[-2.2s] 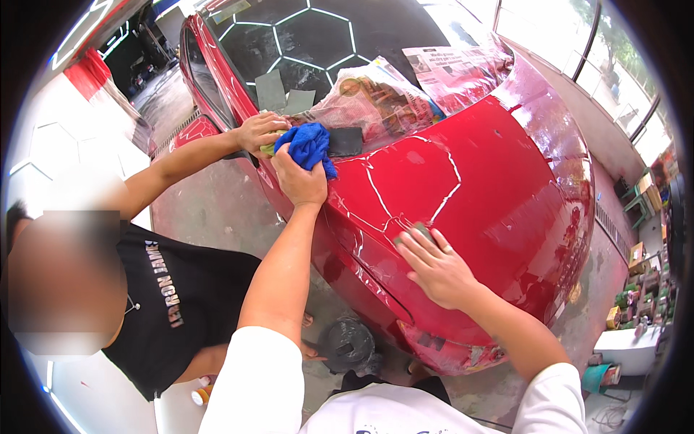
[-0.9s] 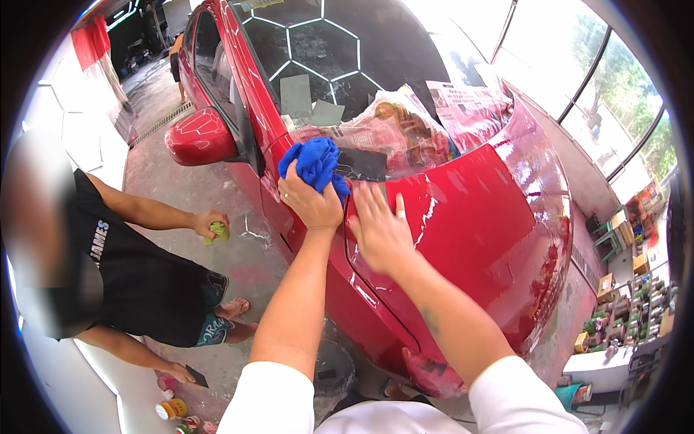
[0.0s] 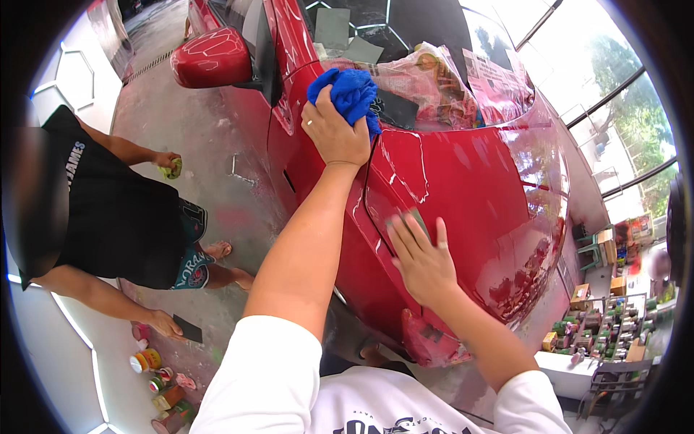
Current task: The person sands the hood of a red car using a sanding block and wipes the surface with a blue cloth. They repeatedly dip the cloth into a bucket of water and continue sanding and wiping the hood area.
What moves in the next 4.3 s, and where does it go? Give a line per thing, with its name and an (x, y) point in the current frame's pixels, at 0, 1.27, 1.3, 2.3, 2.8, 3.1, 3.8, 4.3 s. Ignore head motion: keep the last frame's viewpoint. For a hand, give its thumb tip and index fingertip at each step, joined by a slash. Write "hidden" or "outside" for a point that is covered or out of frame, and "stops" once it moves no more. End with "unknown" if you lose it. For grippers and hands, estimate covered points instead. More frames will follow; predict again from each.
blue cloth: (347, 95) (419, 160) (427, 163) (545, 193) (509, 239) (507, 266) stops
small gray-green sandpaper pad: (410, 229) (490, 289) (490, 290) (481, 296) (502, 292) (508, 309) (435, 260) (473, 222)
left hand: (355, 107)/(325, 87) (423, 189)/(421, 144) (431, 196)/(432, 146) (544, 220)/(551, 196) (495, 273)/(515, 244) (510, 300)/(504, 256) (433, 250)/(433, 247) (370, 126)/(366, 116)
right hand: (388, 250)/(386, 216) (471, 305)/(485, 282) (471, 305)/(485, 283) (463, 311)/(475, 289) (495, 308)/(500, 288) (531, 309)/(520, 297) (444, 263)/(451, 243) (472, 231)/(485, 238)

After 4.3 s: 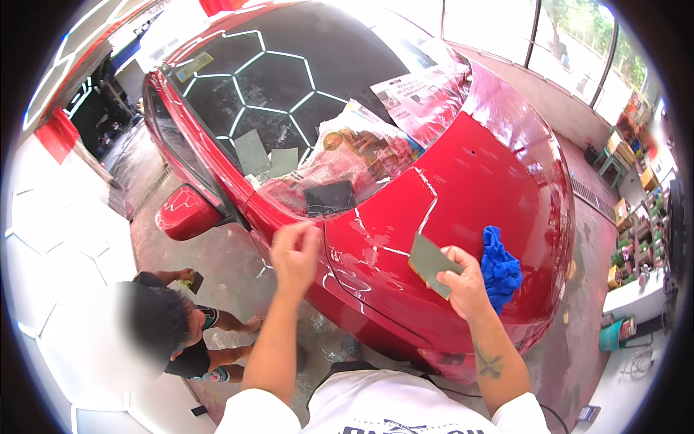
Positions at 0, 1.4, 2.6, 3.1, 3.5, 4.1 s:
small gray-green sandpaper pad: (434, 266) (368, 214) (450, 182) (426, 219) (427, 200) (431, 171)
left hand: (313, 230)/(307, 223) (314, 245)/(317, 233) (331, 234)/(331, 226) (330, 233)/(327, 224) (339, 243)/(338, 230) (334, 247)/(334, 238)
right hand: (435, 274)/(451, 274) (363, 234)/(370, 212) (442, 176)/(455, 174) (405, 229)/(426, 213) (404, 216)/(424, 195) (405, 184)/(423, 170)

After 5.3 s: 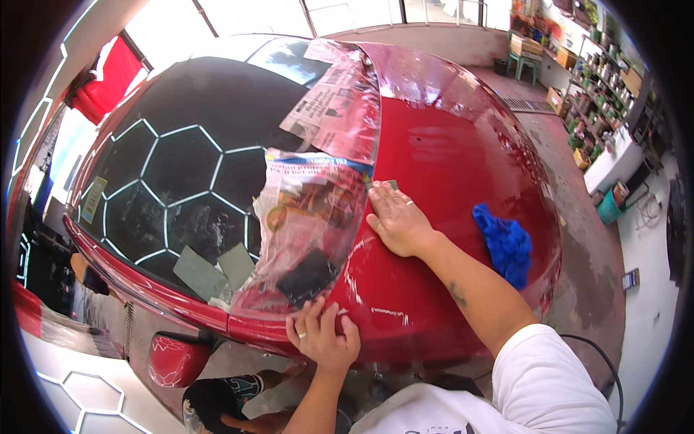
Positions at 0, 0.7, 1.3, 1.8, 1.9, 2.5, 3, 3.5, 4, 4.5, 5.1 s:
small gray-green sandpaper pad: (385, 192) (389, 133) (397, 125) (411, 306) (409, 303) (417, 93) (427, 236) (412, 172) (409, 96) (404, 286) (459, 297)
left hand: (342, 317)/(334, 305) (332, 332)/(315, 313) (334, 332)/(321, 313) (356, 306)/(340, 290) (368, 306)/(355, 291) (365, 338)/(351, 319) (367, 309)/(354, 289) (366, 313)/(355, 295) (365, 334)/(351, 315) (359, 300)/(353, 283) (356, 292)/(345, 275)
right hand: (369, 217)/(375, 189) (375, 144)/(385, 127) (386, 133)/(391, 120) (397, 342)/(397, 310) (399, 334)/(400, 304) (409, 94)/(410, 91) (418, 271)/(419, 242) (400, 192)/(403, 171) (401, 97)/(407, 92) (389, 322)/(393, 287) (439, 327)/(447, 295)

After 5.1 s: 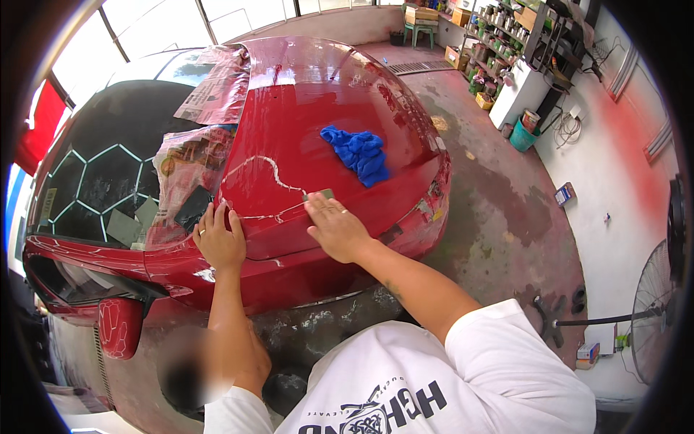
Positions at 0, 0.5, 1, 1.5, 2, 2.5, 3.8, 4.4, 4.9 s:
blue cloth: (358, 152) (358, 152) (358, 152) (339, 170) (352, 180) (330, 186) (334, 175) (327, 181) (341, 176)
small gray-green sandpaper pad: (319, 200) (476, 212) (427, 224) (364, 261) (370, 227) (290, 244) (336, 220) (349, 227) (381, 220)
left hand: (231, 213)/(222, 204) (357, 203)/(350, 197) (425, 235)/(420, 240) (366, 265)/(361, 263) (378, 219)/(361, 230) (296, 226)/(275, 254) (347, 196)/(317, 224) (356, 196)/(340, 226) (382, 191)/(374, 220)
right hand: (309, 229)/(309, 202) (490, 202)/(472, 199) (445, 207)/(426, 210) (364, 196)/(337, 165) (384, 188)/(363, 178) (344, 189)/(335, 177) (346, 183)/(335, 171) (340, 187)/(328, 176) (360, 181)/(342, 173)

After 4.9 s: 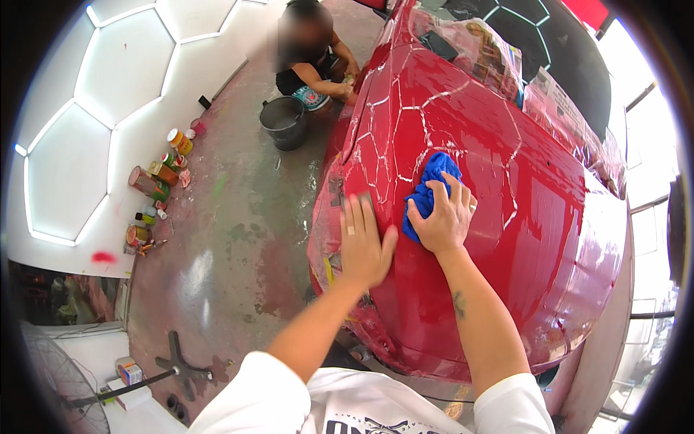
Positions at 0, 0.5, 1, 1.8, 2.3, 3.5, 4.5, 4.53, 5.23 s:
blue cloth: (430, 195) (429, 195) (432, 196) (426, 167) (487, 280) (494, 284) (493, 289) (490, 288) (483, 283)
small gray-green sandpaper pad: (359, 207) (363, 229) (371, 107) (374, 205) (370, 204) (404, 335) (403, 170) (400, 155) (408, 275)
left hand: (392, 230)/(363, 201) (398, 261)/(369, 226) (403, 127)/(374, 100) (406, 246)/(382, 202) (409, 222)/(371, 190) (434, 341)/(399, 321) (436, 204)/(411, 163) (436, 202)/(412, 161) (402, 293)/(412, 274)
right hand: (413, 202)/(429, 183) (413, 204)/(428, 185) (417, 213)/(430, 191) (415, 169)/(426, 161) (478, 291)/(486, 279) (483, 290)/(492, 278) (478, 303)/(490, 290) (478, 304)/(489, 290) (453, 333)/(468, 320)

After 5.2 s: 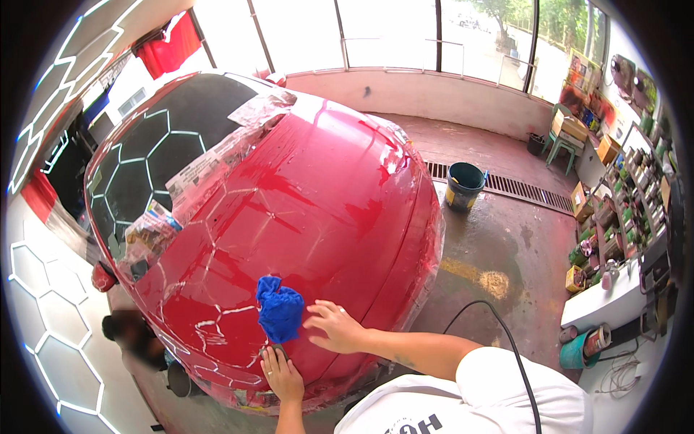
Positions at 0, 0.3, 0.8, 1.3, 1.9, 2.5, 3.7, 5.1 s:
small gray-green sandpaper pad: (275, 354) (272, 352) (432, 277) (454, 251) (483, 219) hidden hidden hidden
left hand: (289, 361)/(276, 350) (277, 355)/(272, 353) (429, 280)/(425, 276) (368, 341)/(360, 341) (385, 212)/(375, 201) (373, 208)/(348, 204) (374, 197)/(351, 194) (364, 121)/(362, 117)
right hand: (313, 339)/(308, 323) (381, 315)/(377, 307) (437, 278)/(433, 273) (456, 252)/(456, 251) (477, 219)/(480, 221) (453, 212)/(446, 210) (461, 234)/(460, 238) (468, 222)/(468, 228)

